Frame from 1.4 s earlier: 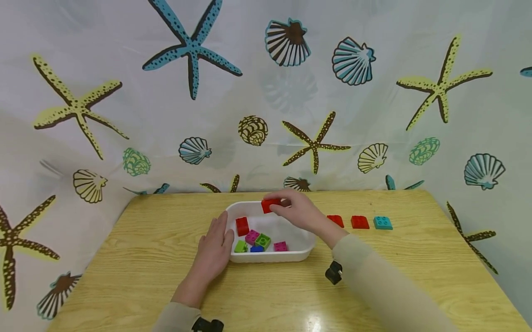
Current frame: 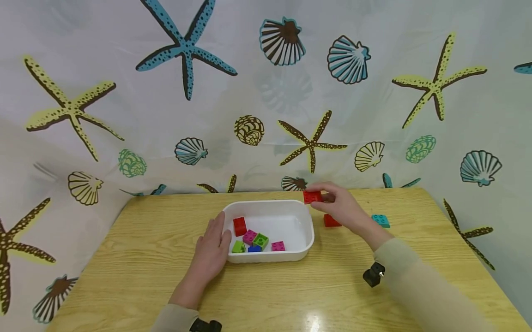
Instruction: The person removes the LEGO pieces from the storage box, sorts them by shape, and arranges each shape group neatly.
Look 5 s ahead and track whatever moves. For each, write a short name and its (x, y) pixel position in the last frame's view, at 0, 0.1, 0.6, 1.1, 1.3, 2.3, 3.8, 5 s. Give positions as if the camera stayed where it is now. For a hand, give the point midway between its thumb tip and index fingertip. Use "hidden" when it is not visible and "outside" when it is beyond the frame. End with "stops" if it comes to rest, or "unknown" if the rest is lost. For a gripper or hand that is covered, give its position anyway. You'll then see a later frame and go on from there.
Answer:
red LEGO brick: (313, 196) (320, 195) (352, 195) (378, 200) (387, 202) (403, 220) hidden (402, 222)
right hand: (291, 194) (298, 192) (328, 192) (351, 196) (360, 198) (376, 215) (340, 194) (259, 202)

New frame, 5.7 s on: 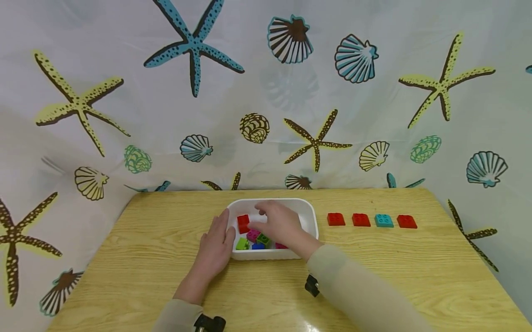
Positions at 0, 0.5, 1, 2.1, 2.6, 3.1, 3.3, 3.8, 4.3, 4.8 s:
red LEGO brick: (244, 224) (244, 224) (244, 223) (244, 220) (244, 220) (248, 216) (252, 213) (272, 204) (307, 202) (343, 202)
right hand: (240, 210) (236, 214) (233, 217) (235, 220) (236, 219) (238, 215) (241, 209) (260, 203) (290, 199) (324, 198)

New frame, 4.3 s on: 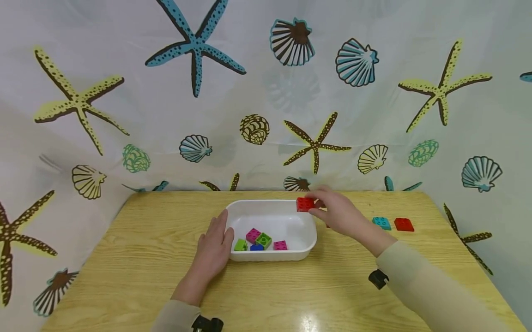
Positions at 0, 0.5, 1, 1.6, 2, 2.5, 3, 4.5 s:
red LEGO brick: (306, 204) (341, 204) (373, 205) (401, 208) (412, 213) (429, 223) (426, 225) hidden
right hand: (290, 201) (323, 200) (351, 202) (377, 204) (387, 210) (403, 218) (400, 219) (354, 195)

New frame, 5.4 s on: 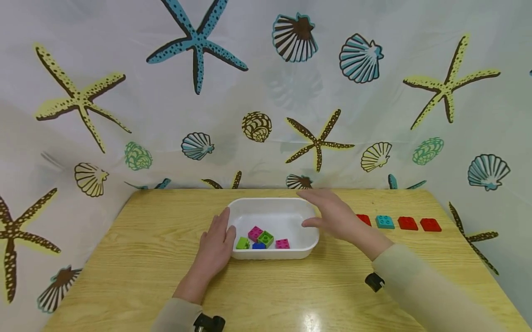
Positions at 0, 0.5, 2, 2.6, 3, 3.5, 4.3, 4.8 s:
pink LEGO brick: (282, 243) (282, 243) (282, 244) (281, 240) (281, 234) (296, 220) (332, 215) (340, 228)
right hand: (283, 205) (269, 223) (268, 237) (266, 235) (266, 229) (279, 216) (311, 211) (318, 223)

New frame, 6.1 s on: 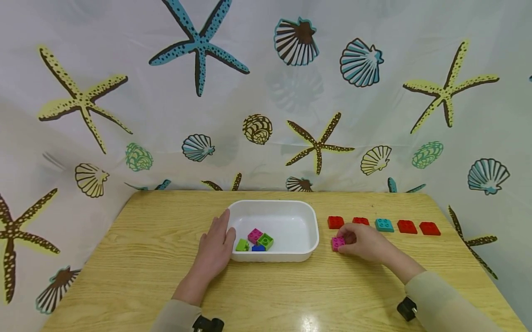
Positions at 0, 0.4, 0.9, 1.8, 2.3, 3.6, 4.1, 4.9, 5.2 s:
lime green LEGO brick: (265, 241) (265, 241) (265, 241) (265, 241) (265, 241) (265, 240) (266, 239) (269, 228) (269, 226)
right hand: (316, 237) (316, 237) (308, 218) (263, 221) (255, 225) (249, 232) (250, 232) (251, 223) (251, 218)

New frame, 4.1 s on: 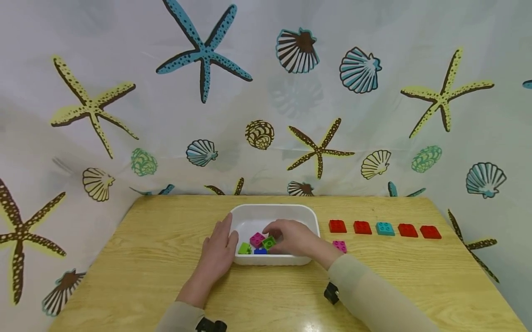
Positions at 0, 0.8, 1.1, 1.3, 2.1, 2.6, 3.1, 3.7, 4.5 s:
lime green LEGO brick: (269, 243) (271, 232) (271, 229) (272, 229) (271, 226) (271, 221) (280, 218) (315, 214) (353, 227)
right hand: (252, 235) (253, 227) (254, 222) (253, 221) (255, 220) (257, 216) (266, 213) (297, 211) (331, 222)

